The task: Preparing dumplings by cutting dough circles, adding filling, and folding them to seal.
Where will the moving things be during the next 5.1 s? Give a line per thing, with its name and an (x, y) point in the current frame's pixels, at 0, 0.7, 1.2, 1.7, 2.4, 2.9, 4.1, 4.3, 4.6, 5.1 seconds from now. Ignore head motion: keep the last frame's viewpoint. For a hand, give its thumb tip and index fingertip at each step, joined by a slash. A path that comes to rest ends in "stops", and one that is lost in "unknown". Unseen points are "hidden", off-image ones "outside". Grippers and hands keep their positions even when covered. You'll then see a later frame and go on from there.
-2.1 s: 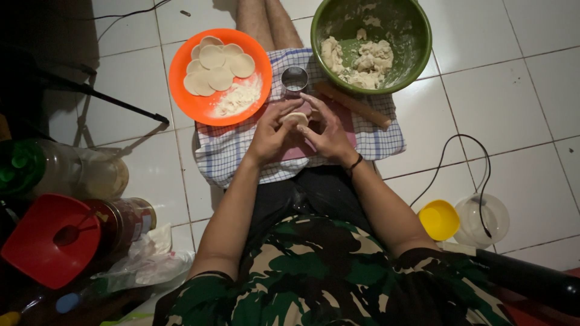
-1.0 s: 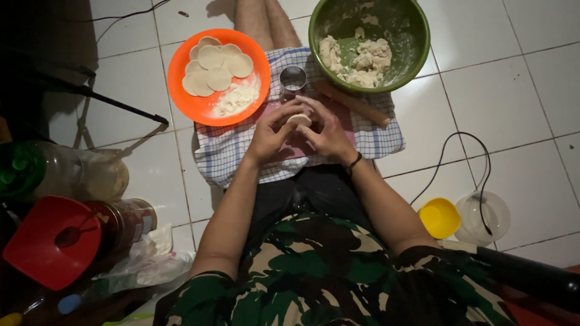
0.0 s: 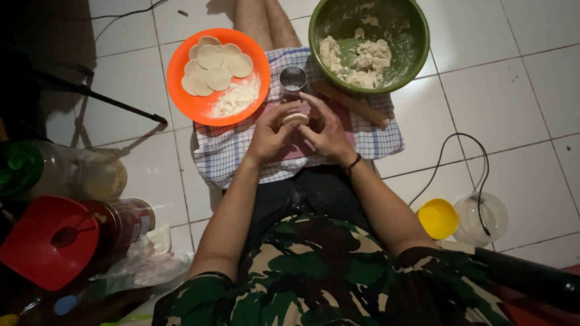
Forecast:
left hand: (301, 123)/(301, 101) (297, 119)/(296, 98) (300, 121)/(299, 104) (299, 115)/(295, 105) (298, 116)/(296, 103) (298, 118)/(300, 107) (296, 122)/(298, 109) (296, 120)/(297, 109) (297, 118)/(296, 105) (286, 106)/(288, 103)
right hand: (294, 131)/(297, 95) (293, 130)/(297, 95) (294, 136)/(294, 97) (294, 131)/(296, 98) (293, 125)/(304, 89) (288, 131)/(292, 98) (298, 120)/(299, 113) (301, 119)/(302, 115) (305, 112)/(306, 109) (303, 115)/(303, 104)

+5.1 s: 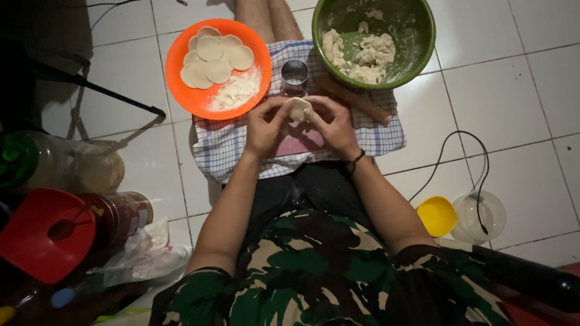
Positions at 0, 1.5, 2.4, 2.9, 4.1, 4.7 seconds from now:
round dough wrapper: (298, 110) (291, 117) (290, 119) (292, 119) (290, 118) (287, 123)
left hand: (287, 102)/(288, 98) (298, 111)/(296, 106) (286, 110)/(287, 107) (289, 114)/(291, 108) (297, 120)/(292, 112) (299, 126)/(293, 111)
right hand: (304, 111)/(303, 100) (292, 130)/(293, 96) (283, 133)/(283, 99) (284, 131)/(285, 101) (292, 131)/(296, 97) (296, 132)/(290, 107)

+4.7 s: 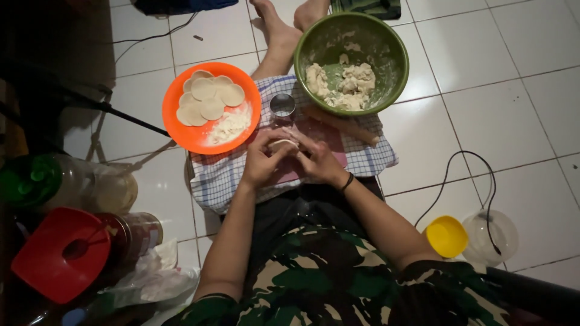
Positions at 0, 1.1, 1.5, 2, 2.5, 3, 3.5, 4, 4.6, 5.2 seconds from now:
left hand: (293, 149)/(288, 134) (288, 145)/(282, 131) (290, 146)/(284, 136) (287, 145)/(280, 134) (285, 142)/(276, 123) (283, 142)/(277, 134) (290, 148)/(282, 130) (286, 146)/(280, 138) (283, 141)/(275, 130) (275, 135)/(269, 122)
right hand: (290, 154)/(284, 132) (287, 156)/(283, 125) (281, 161)/(278, 126) (284, 154)/(282, 127) (285, 150)/(288, 120) (283, 154)/(288, 117) (287, 154)/(283, 125) (287, 153)/(284, 147) (282, 151)/(282, 137) (298, 138)/(299, 151)

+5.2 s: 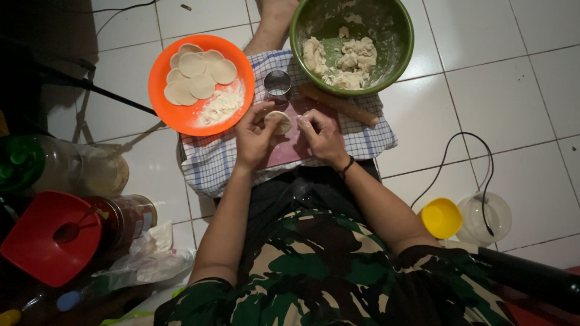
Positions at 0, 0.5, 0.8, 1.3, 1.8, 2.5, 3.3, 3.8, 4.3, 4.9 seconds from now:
left hand: (276, 116)/(269, 101) (277, 115)/(272, 102) (276, 115)/(270, 102) (277, 117)/(272, 104) (281, 120)/(278, 106) stops
right hand: (300, 119)/(302, 132) (303, 118)/(299, 130) (295, 123)/(294, 127) (297, 125)/(300, 126) (369, 43)/(365, 45) (360, 45)/(367, 55) (360, 52)/(364, 53) (357, 57)/(367, 57) (363, 53)/(360, 53) (360, 43)/(369, 55)

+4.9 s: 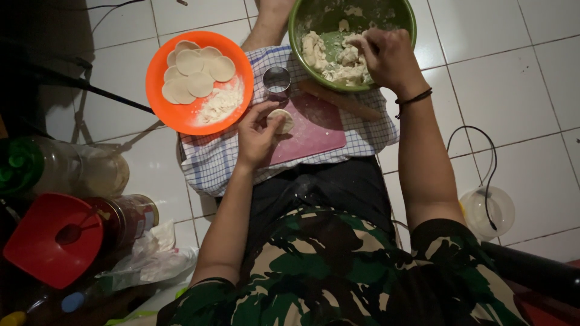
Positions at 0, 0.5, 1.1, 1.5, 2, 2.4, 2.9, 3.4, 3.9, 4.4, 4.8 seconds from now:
round dough wrapper: (281, 121) (280, 121) (281, 121) (281, 122) (281, 121) (281, 122) (278, 124) (269, 130) (265, 130) stops
left hand: (280, 119)/(277, 105) (280, 119)/(276, 104) (282, 119)/(279, 104) (282, 119)/(279, 105) (282, 119)/(278, 105) (281, 120)/(278, 106) (271, 120)/(271, 111) (266, 125)/(265, 119) (259, 123)/(258, 117) stops
right hand: (357, 41)/(366, 52) (359, 40)/(359, 39) (365, 42)/(365, 44) (362, 38)/(373, 47) (360, 40)/(371, 50) (356, 44)/(361, 43) (360, 48)/(357, 40) (301, 119)/(299, 115) (289, 130)/(293, 129) (340, 75)/(342, 69) (300, 125)/(299, 117)

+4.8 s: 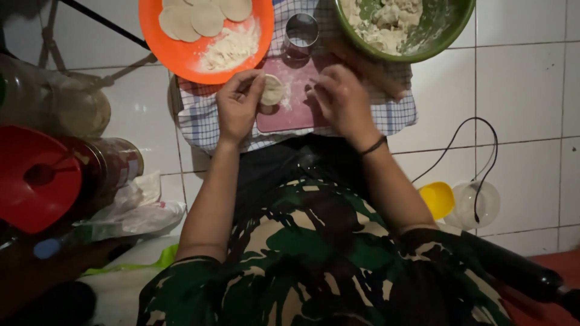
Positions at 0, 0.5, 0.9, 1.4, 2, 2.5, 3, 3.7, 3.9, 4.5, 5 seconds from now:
round dough wrapper: (270, 90) (270, 91) (272, 94) (273, 95) (273, 100) (276, 110) (282, 109) (283, 110) (282, 110) (282, 109) (272, 103)
left hand: (264, 83)/(264, 75) (269, 82)/(269, 74) (269, 86)/(268, 78) (265, 88)/(265, 79) (268, 93)/(268, 84) (273, 102)/(276, 94) (276, 102)/(279, 93) (277, 103)/(279, 95) (278, 103)/(280, 96) (275, 101)/(278, 93) (262, 96)/(265, 85)
right hand: (313, 92)/(314, 82) (305, 87)/(310, 85) (311, 90)/(312, 82) (403, 36)/(403, 32) (367, 25)/(360, 4) (240, 64)/(231, 52) (236, 62)/(240, 59) (243, 56)/(236, 50) (247, 57)/(252, 51) (247, 53)/(251, 55) (245, 60)/(251, 56)

